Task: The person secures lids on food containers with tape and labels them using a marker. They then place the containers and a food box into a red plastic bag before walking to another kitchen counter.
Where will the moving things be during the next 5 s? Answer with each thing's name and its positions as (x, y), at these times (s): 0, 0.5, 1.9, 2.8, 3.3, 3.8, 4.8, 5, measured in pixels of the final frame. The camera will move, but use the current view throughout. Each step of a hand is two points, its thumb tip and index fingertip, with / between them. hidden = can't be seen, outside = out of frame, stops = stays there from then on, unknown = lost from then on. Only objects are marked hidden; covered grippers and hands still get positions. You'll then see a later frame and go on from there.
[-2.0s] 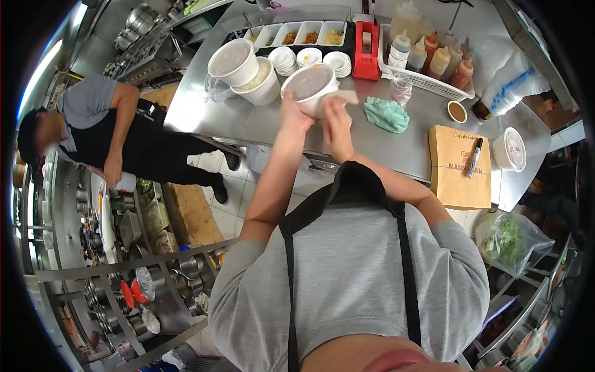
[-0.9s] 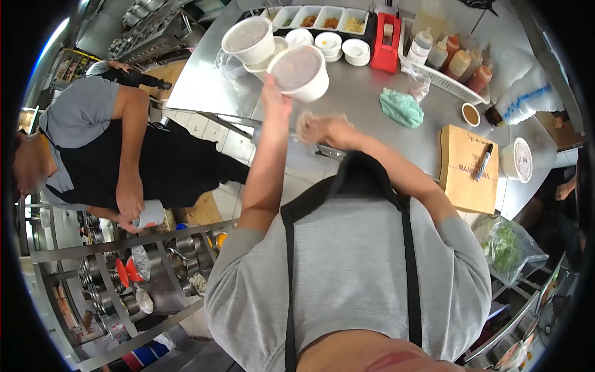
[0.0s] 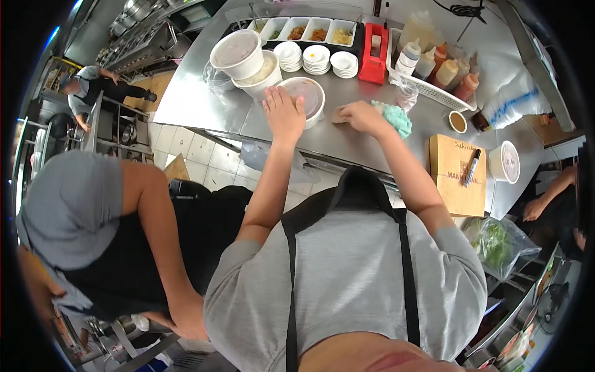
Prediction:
white lidded food tub (pork): (305, 100) (305, 100) (305, 100) (305, 100) (318, 96) (320, 104) stops
beige wiping cloth: (342, 115) (398, 106) stops
left hand: (301, 97)/(278, 86) (315, 99)/(291, 81) (368, 46)/(357, 47) (283, 108)/(260, 104) (283, 85)/(291, 93) (297, 99)/(297, 101) (351, 77)/(348, 75) (382, 66)/(369, 72)
right hand: (350, 116)/(342, 113) (381, 51)/(387, 52) (382, 137)/(388, 146) (331, 107)/(337, 103) (322, 80)/(333, 85) (335, 84)/(347, 81) (374, 104)/(379, 111) (366, 159)/(366, 160)

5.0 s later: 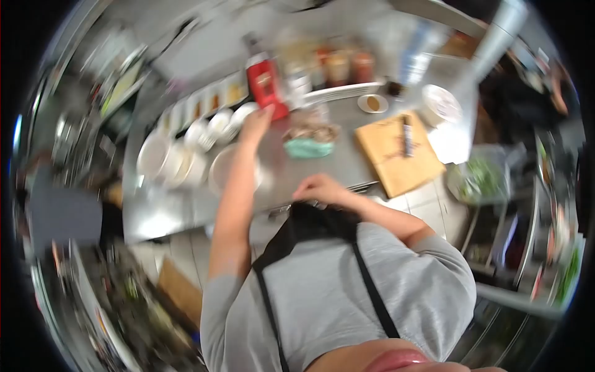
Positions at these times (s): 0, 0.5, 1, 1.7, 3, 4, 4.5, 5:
white lidded food tub (pork): (231, 171) (231, 171) (231, 171) (231, 171) (252, 168) (257, 163) stops
marker pen: (407, 136) (407, 136) (407, 136) (407, 136) (407, 136) (412, 127) (308, 168) (268, 130)
black marker cap: (405, 121) (405, 121) (405, 121) (405, 121) (405, 121) (332, 142) (299, 153) (258, 184)
left hand: (272, 103)/(267, 114) (277, 103)/(268, 105) (208, 112)/(205, 108) (229, 163)/(230, 166) (228, 170)/(234, 168) (272, 164)/(247, 146) (294, 174)/(279, 153) (251, 189)/(241, 185)
right hand: (297, 195)/(299, 195) (303, 191)/(303, 190) (266, 190)/(280, 197) (273, 182)/(284, 176) (263, 148)/(267, 155) (406, 123)/(411, 116) (290, 181)/(281, 170) (253, 139)/(245, 136)

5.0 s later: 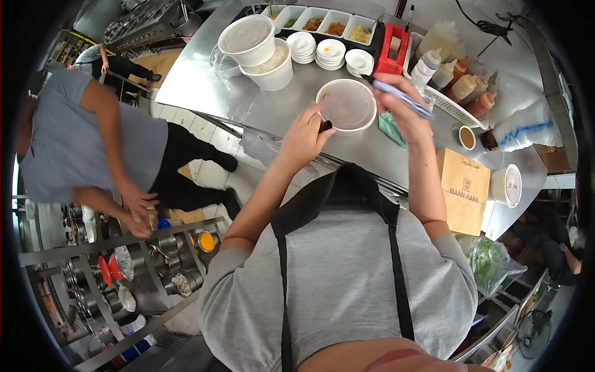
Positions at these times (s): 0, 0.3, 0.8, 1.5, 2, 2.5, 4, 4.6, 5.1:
white lidded food tub (pork): (347, 105) (347, 105) (347, 105) (347, 105) (347, 105) (347, 105) (347, 112) (496, 172) (525, 187)
marker pen: (400, 96) (367, 93) (357, 103) (369, 95) (375, 95) (378, 92) (382, 135) (517, 204) (532, 210)
black marker cap: (325, 126) (339, 147) (342, 151) (341, 151) (340, 152) (340, 152) hidden hidden hidden
left hand: (334, 132)/(325, 121) (343, 149)/(328, 139) (345, 154)/(331, 145) (344, 155)/(330, 145) (345, 154)/(331, 143) (344, 155)/(331, 146) (324, 106)/(330, 102) (479, 166)/(484, 129) (437, 147)/(441, 126)
right hand: (387, 93)/(377, 84) (350, 95)/(347, 93) (343, 111)/(344, 110) (352, 101)/(353, 101) (358, 102)/(358, 101) (363, 99)/(364, 100) (376, 123)/(387, 112) (516, 192)/(522, 190) (532, 204)/(534, 205)

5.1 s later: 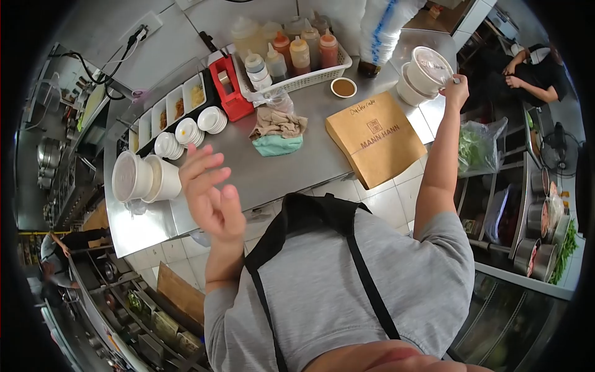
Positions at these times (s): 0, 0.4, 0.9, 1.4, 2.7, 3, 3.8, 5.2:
white food tub (fried rolls): (132, 177) (132, 177) (132, 177) (129, 175) (208, 181) (194, 190) stops
translucent round plastic lid: (125, 177) (125, 177) (125, 177) (122, 177) (209, 150) (240, 103) (201, 178) (188, 192)
marker pen: (455, 81) (380, 62) (211, 52) hidden (212, 69) stops
left hand: (230, 187)/(221, 167) (147, 226)/(144, 218) (136, 231)/(137, 222) (125, 197)/(124, 191) (189, 184)/(197, 173) (168, 202)/(180, 185) (206, 176)/(186, 169) (198, 169)/(174, 159)
right hand: (450, 77)/(452, 75) (344, 47)/(342, 42) (202, 65)/(210, 58) (198, 95)/(196, 86) (224, 113)/(220, 113) (235, 85)/(230, 82) (204, 150)/(201, 150) (227, 90)/(234, 85)

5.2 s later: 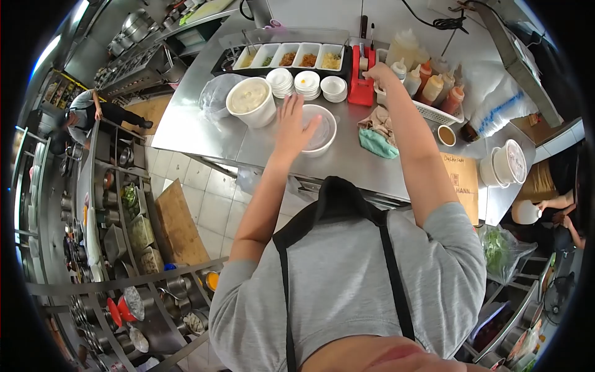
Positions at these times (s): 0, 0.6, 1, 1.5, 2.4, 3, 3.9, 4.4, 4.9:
white food tub (fried rolls): (314, 131) (314, 131) (314, 131) (314, 131) (305, 127) (317, 119) (323, 120) (307, 132) (310, 134)
translucent round plastic lid: (314, 127) (314, 127) (314, 127) (314, 127) (304, 123) (316, 118) (327, 116) (296, 131) (300, 133)
left hand: (319, 116)/(299, 94) (363, 82)/(354, 90) (361, 90)/(350, 88) (267, 112)/(247, 109) (272, 114)/(288, 127) (301, 125)/(290, 122) (294, 127)/(296, 124) (273, 118)/(293, 117) (279, 120)/(294, 118)
right hand: (361, 75)/(368, 75) (358, 170)/(363, 179) (363, 176)/(369, 183) (350, 133)/(366, 132) (322, 117)/(326, 129) (332, 106)/(331, 96) (343, 104)/(328, 107) (343, 111)/(331, 118) (338, 114)/(326, 120)

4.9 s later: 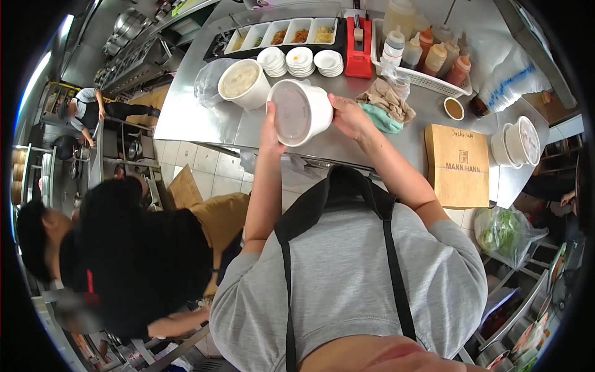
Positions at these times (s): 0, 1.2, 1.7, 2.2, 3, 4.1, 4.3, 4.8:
translucent round plastic lid: (289, 113) (302, 113) stops
beige wiping cloth: (387, 100) (387, 100) (387, 100) (353, 77) (286, 62) (363, 98) stops
left hand: (268, 100)/(286, 97) (319, 122)/(297, 100) (313, 128)/(298, 103) (310, 127)/(296, 103) (308, 126)/(294, 103) (312, 127)/(300, 103) (313, 125)/(304, 101) (322, 63)/(324, 67)
right hand: (329, 89)/(317, 97) (350, 41)/(356, 48) (355, 63)/(358, 61) (365, 76)/(363, 73) (287, 66)/(291, 60) (350, 69)/(356, 63) (360, 41)/(370, 47) (354, 67)/(356, 74)

